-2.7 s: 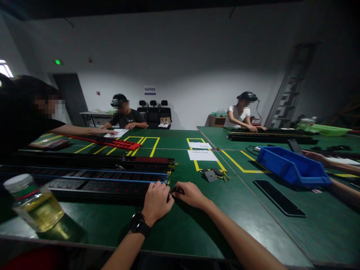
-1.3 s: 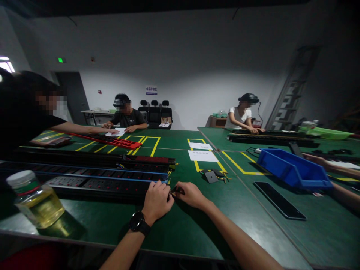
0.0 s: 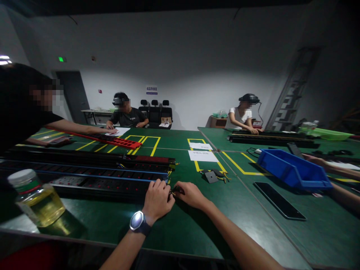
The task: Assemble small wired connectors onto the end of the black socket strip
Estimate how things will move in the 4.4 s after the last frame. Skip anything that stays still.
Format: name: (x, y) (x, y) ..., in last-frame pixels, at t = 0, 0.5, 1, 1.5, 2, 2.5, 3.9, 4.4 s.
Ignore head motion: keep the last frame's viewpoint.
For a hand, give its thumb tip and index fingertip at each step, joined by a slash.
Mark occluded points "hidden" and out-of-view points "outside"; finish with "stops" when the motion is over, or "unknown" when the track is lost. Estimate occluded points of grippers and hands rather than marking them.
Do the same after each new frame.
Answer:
right hand: (176, 194)/(175, 191) (175, 194)/(175, 192) (176, 194)/(174, 192) (176, 195)/(174, 192) (175, 194)/(175, 192) (175, 194)/(175, 192) (179, 189)/(179, 188) (206, 177)/(211, 172)

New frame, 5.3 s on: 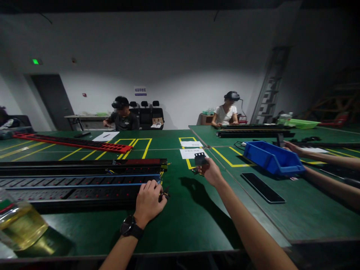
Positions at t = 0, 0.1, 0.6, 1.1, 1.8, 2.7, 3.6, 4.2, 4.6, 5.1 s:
dark gray socket module block: (200, 159) (201, 161) (198, 165) (198, 167) stops

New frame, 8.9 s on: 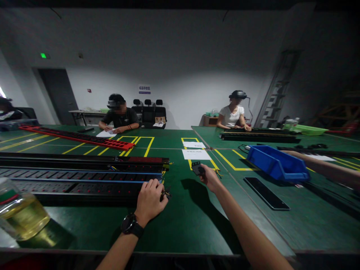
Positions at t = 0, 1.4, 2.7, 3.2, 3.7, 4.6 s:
dark gray socket module block: (197, 169) (197, 169) (197, 169) (196, 169) (196, 169) (226, 163)
right hand: (201, 165)/(200, 168) (201, 165)/(200, 169) (200, 165)/(200, 169) (199, 165)/(200, 169) (199, 163)/(198, 168) (220, 163)/(223, 162)

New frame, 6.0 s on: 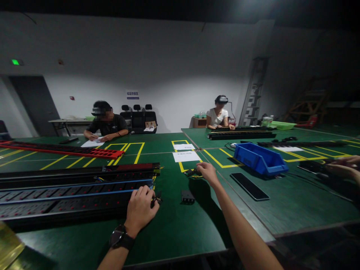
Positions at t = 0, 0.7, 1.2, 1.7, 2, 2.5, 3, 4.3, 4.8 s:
small black connector with yellow wires: (190, 173) (190, 173) (189, 172) (178, 182) (171, 182) (163, 168) stops

